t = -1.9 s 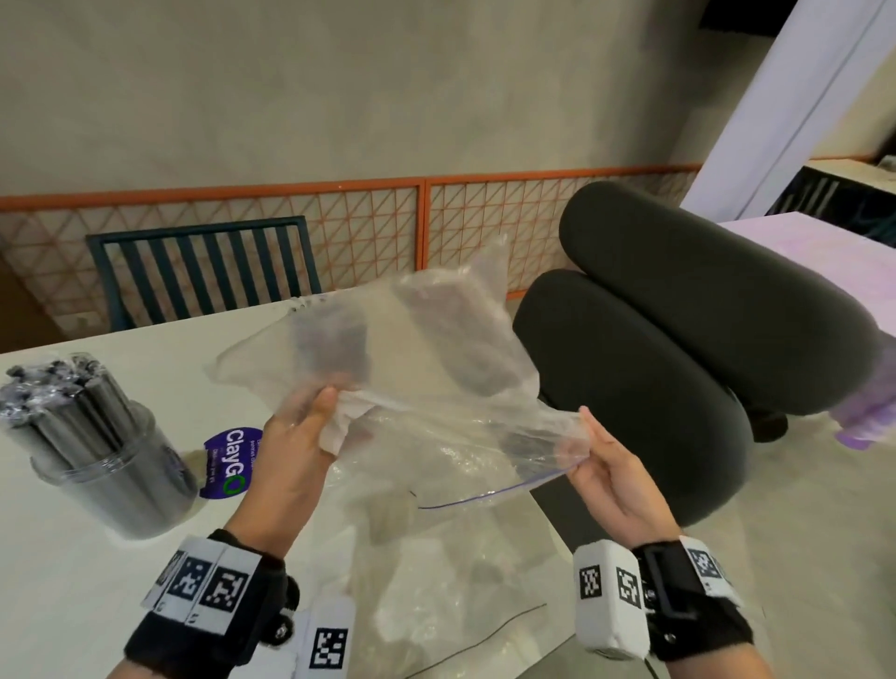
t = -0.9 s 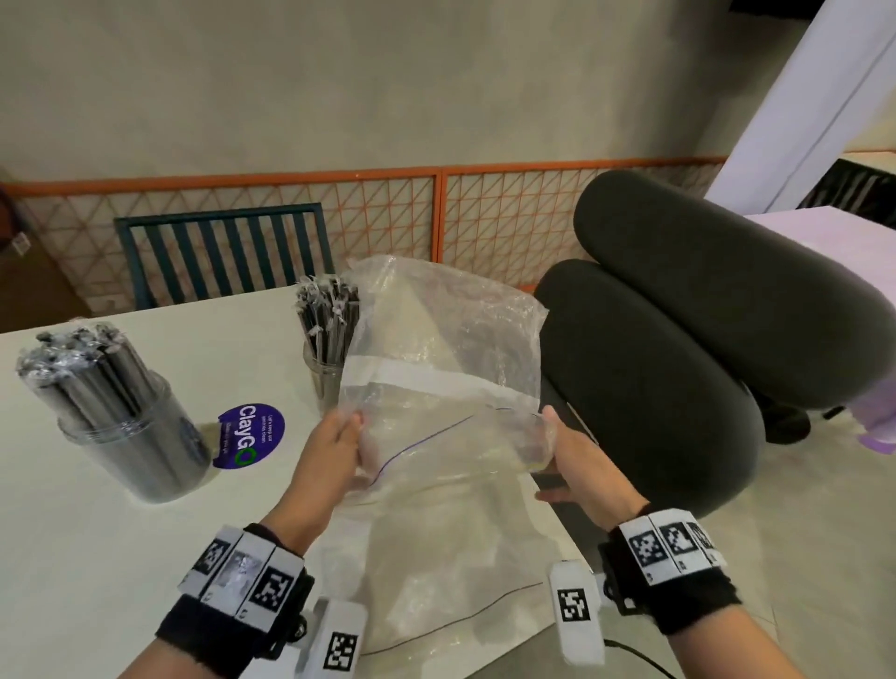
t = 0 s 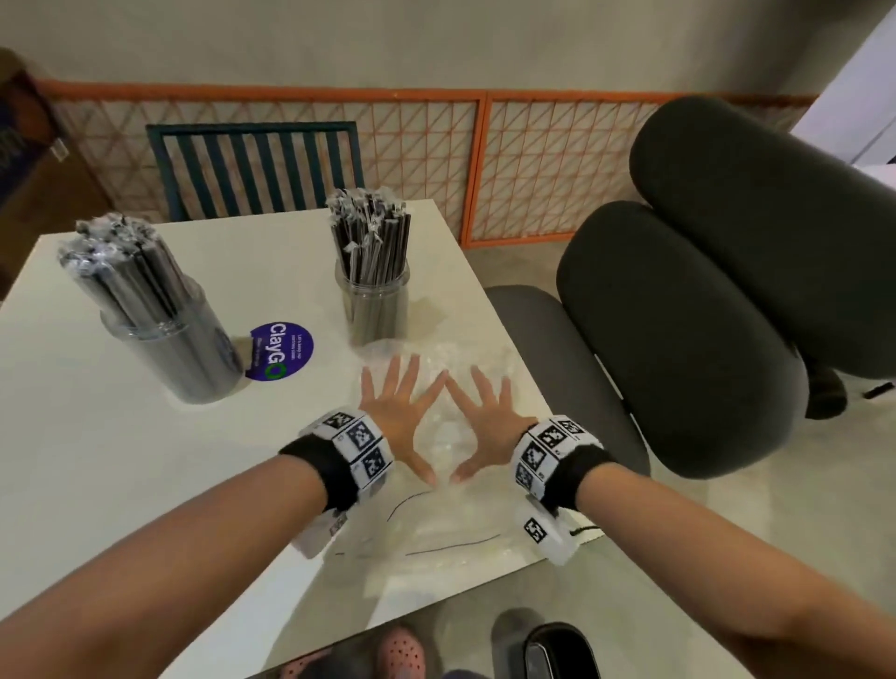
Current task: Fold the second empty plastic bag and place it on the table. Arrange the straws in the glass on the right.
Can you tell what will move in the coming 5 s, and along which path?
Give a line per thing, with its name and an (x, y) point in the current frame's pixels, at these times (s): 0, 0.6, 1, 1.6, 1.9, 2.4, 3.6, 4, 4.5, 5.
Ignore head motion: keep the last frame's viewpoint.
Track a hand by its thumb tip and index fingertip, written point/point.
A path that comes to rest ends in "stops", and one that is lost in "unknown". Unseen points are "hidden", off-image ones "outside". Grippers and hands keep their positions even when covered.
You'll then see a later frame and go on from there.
clear plastic zip bag: (441, 427) (439, 446) stops
left hand: (437, 476)/(443, 367) (405, 366)/(394, 358) (403, 266)/(341, 225) (355, 225)/(356, 196) (368, 240)/(362, 215) (366, 232)/(366, 209) (385, 263)/(382, 221) (364, 267)/(366, 216) (372, 247)/(369, 201) (387, 239)/(373, 212)
right hand: (451, 479)/(448, 377) (440, 384)/(445, 348) (369, 291)/(417, 226) (371, 231)/(364, 214) (383, 284)/(370, 222) (376, 244)/(370, 208) (372, 268)/(379, 226) (389, 280)/(383, 227) (388, 254)/(383, 230) (376, 256)/(380, 226)

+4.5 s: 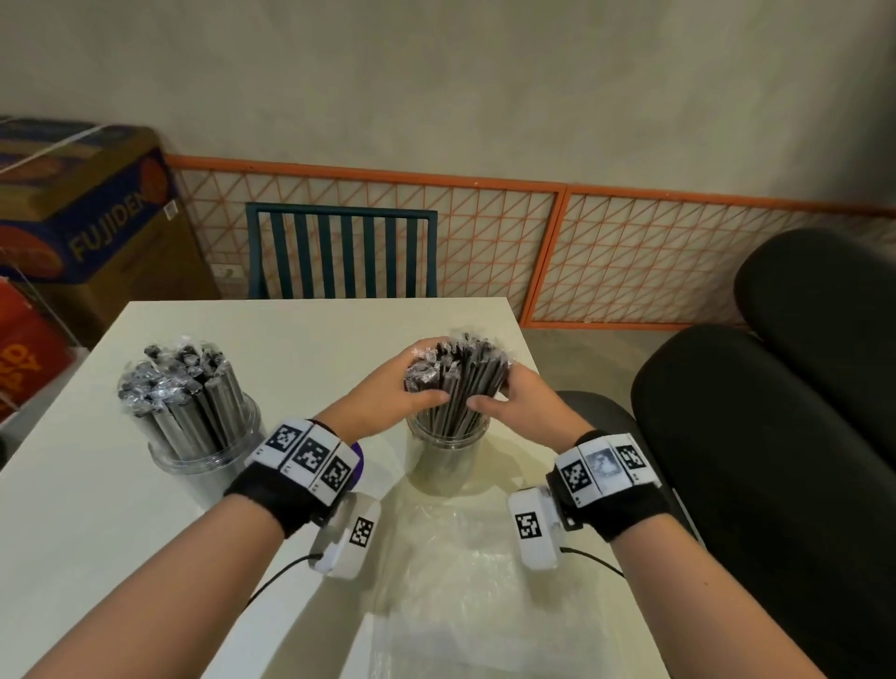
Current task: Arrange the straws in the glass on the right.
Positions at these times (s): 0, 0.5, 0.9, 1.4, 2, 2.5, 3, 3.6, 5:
left hand: (451, 394)/(454, 339) (468, 385)/(456, 348) (468, 421)/(449, 352) (464, 414)/(453, 361) (471, 384)/(449, 350) (480, 406)/(466, 370) (481, 420)/(458, 367) (489, 427)/(425, 376) (478, 402)/(454, 333)
right hand: (466, 398)/(464, 365) (453, 400)/(461, 360) (447, 423)/(458, 363) (466, 428)/(462, 365) (451, 405)/(456, 350) (461, 424)/(465, 373) (460, 432)/(470, 361) (484, 429)/(479, 350) (478, 423)/(491, 329)

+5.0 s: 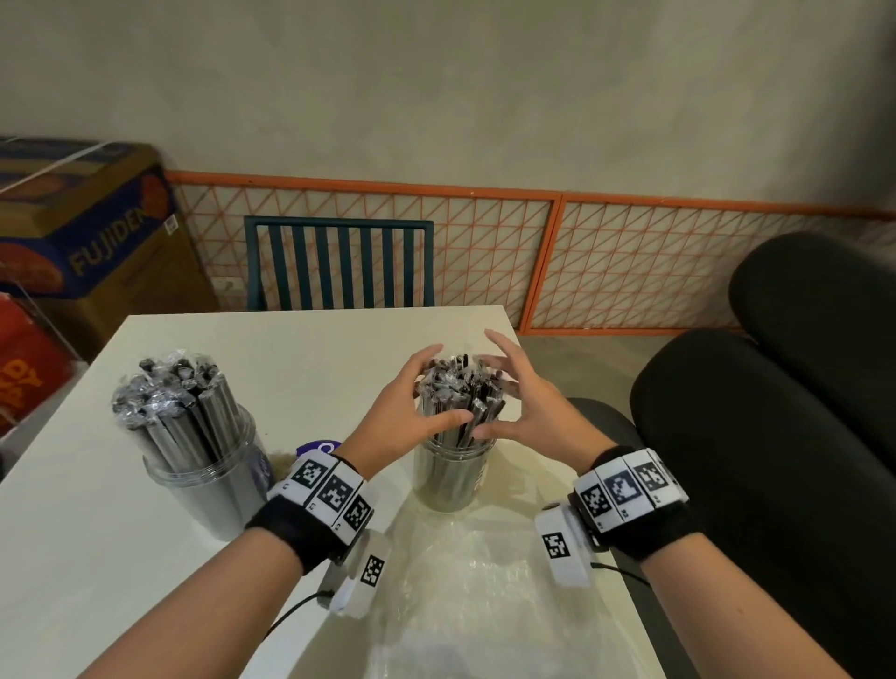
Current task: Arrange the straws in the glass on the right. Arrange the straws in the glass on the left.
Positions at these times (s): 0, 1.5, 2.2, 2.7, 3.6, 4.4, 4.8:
bunch of thick wrapped black straws: (183, 420) (183, 420) (183, 420) (183, 420) (183, 420) (175, 403) (179, 424)
left hand: (471, 410)/(446, 342) (482, 433)/(466, 372) (470, 450)/(454, 375) (474, 438)/(455, 379) (251, 591)/(200, 596) (161, 418)/(156, 337) (169, 449)/(172, 366)
right hand: (471, 432)/(483, 337) (466, 442)/(462, 380) (460, 458)/(469, 372) (458, 453)/(474, 384) (392, 541)/(395, 494) (156, 427)/(196, 361) (130, 478)/(211, 377)

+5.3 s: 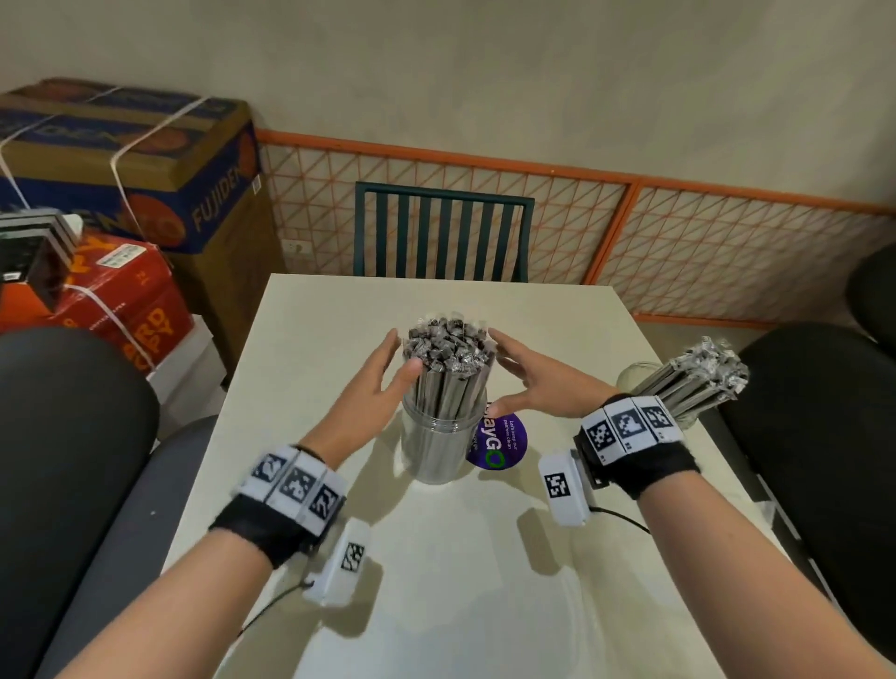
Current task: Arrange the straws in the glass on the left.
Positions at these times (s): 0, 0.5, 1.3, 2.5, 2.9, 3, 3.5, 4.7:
left hand: (425, 362)/(398, 325) (470, 361)/(425, 303) (467, 377)/(431, 307) (485, 394)/(410, 319) (475, 372)/(437, 311) (477, 383)/(436, 314) (459, 401)/(419, 330) (472, 376)/(421, 313)
right hand: (480, 416)/(486, 331) (454, 381)/(464, 306) (460, 389)/(465, 314) (462, 410)/(470, 329) (454, 377)/(463, 324) (455, 389)/(464, 327) (458, 421)/(469, 352) (456, 396)/(462, 343)

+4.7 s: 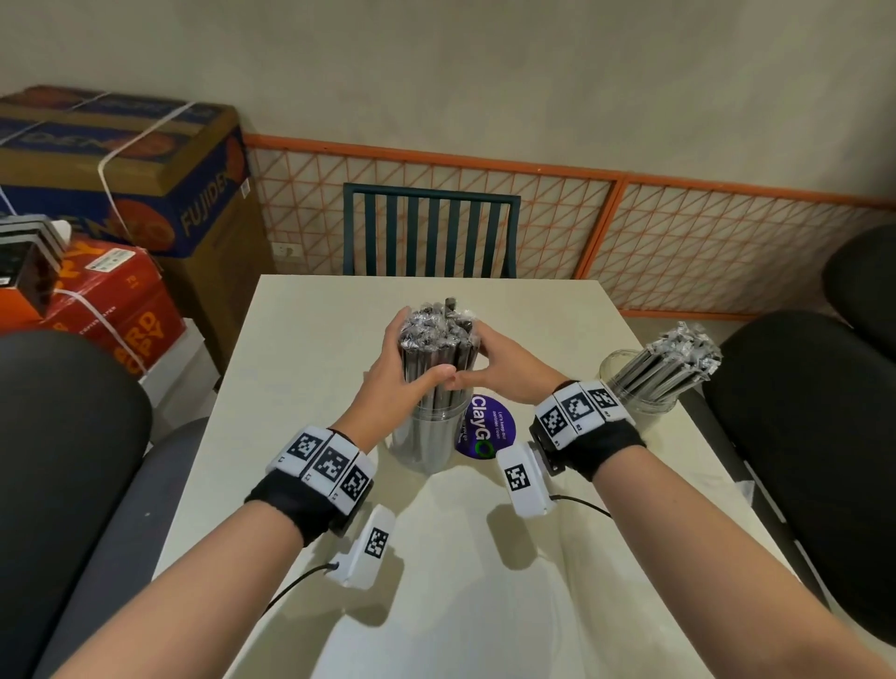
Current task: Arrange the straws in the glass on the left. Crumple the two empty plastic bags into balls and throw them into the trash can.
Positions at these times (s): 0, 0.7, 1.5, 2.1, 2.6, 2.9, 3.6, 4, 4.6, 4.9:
clear plastic zip bag: (630, 574) (630, 574) (630, 574) (625, 562) (656, 577) (669, 611) (700, 526) (712, 556) (663, 538) (711, 524)
clear plastic zip bag: hidden hidden (709, 632) (709, 627) (794, 655) outside (852, 605) (894, 653) (791, 602) (864, 597)
bunch of thick wrapped black straws: (437, 360) (435, 368) (450, 378) stops
left hand: (455, 364)/(406, 305) (435, 398)/(376, 346) (571, 496)/(556, 503) (607, 582)/(608, 568) (607, 487)/(661, 539) (809, 654)/(739, 629) (785, 564)/(762, 535) (797, 581)/(804, 555) (716, 563)/(693, 518) (766, 556)/(753, 511)
right hand: (442, 385)/(447, 334) (453, 411)/(463, 347) (727, 485)/(712, 456) (767, 595)/(737, 559) (813, 562)/(861, 576) (801, 511)/(845, 539) (826, 582)/(759, 548) (842, 556)/(791, 528) (870, 524)/(828, 480) (852, 582)/(852, 503)

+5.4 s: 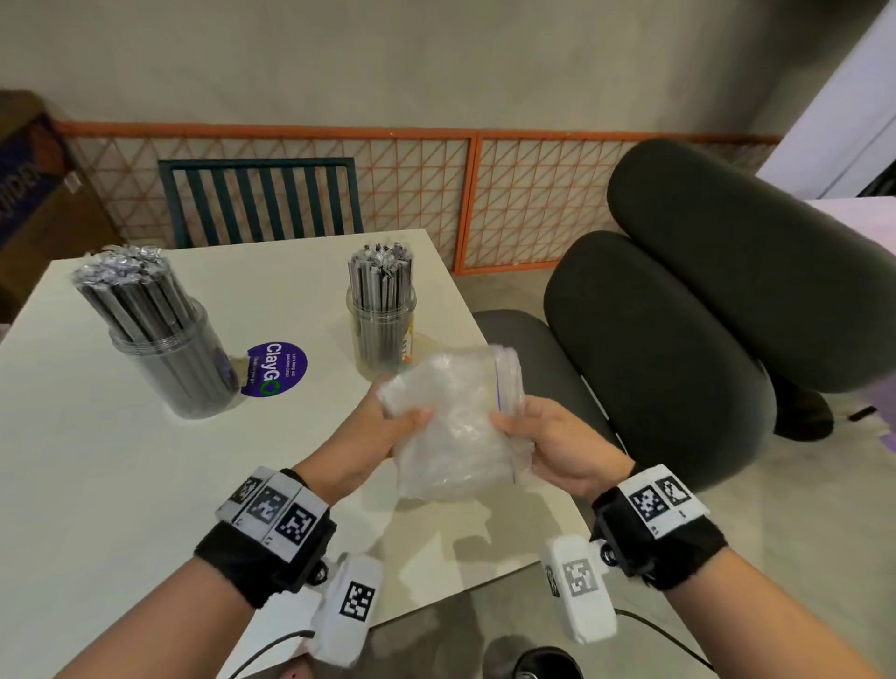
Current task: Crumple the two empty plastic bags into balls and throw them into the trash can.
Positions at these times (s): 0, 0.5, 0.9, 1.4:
clear plastic zip bag: (456, 423) (480, 427) (438, 390) (487, 426)
clear plastic zip bag: (456, 430) (481, 435) (442, 398) (485, 435)
left hand: (440, 407)/(431, 380) (493, 402)/(475, 362) (420, 336)/(429, 360) (479, 393)/(456, 380)
right hand: (488, 419)/(462, 413) (470, 436)/(460, 448) (473, 410)/(489, 383) (470, 402)/(464, 375)

